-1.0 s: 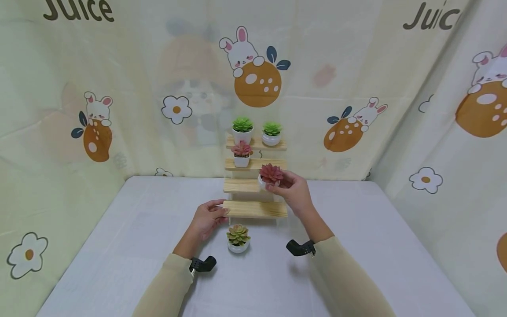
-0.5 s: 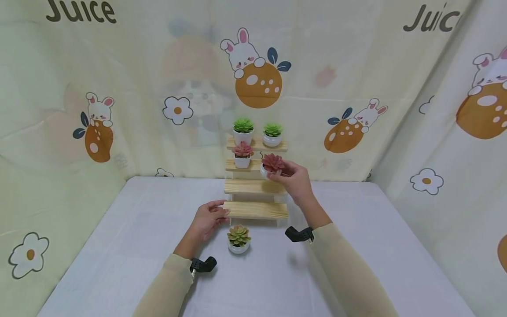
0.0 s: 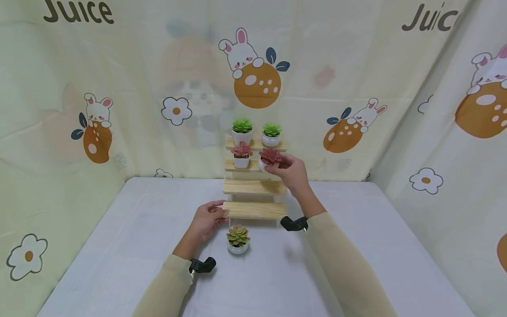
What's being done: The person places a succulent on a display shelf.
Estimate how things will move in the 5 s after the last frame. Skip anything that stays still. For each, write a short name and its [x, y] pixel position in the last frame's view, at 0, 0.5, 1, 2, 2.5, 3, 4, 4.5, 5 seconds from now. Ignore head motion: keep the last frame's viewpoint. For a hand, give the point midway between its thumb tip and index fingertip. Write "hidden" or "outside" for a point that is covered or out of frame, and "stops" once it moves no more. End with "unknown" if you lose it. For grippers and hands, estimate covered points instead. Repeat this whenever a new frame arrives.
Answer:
right hand: [276, 161] [277, 158] [278, 158] [279, 158] [286, 164] [282, 188] [254, 236] [244, 238] [243, 238]

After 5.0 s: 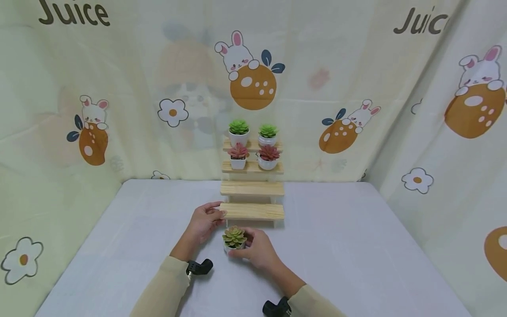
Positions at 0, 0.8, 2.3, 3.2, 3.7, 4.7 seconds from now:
yellow-green succulent in round white pot: [234, 240] [234, 240] [238, 213] [237, 186] [238, 183] [237, 182]
right hand: [240, 238] [240, 239] [245, 212] [245, 186] [246, 182] [245, 181]

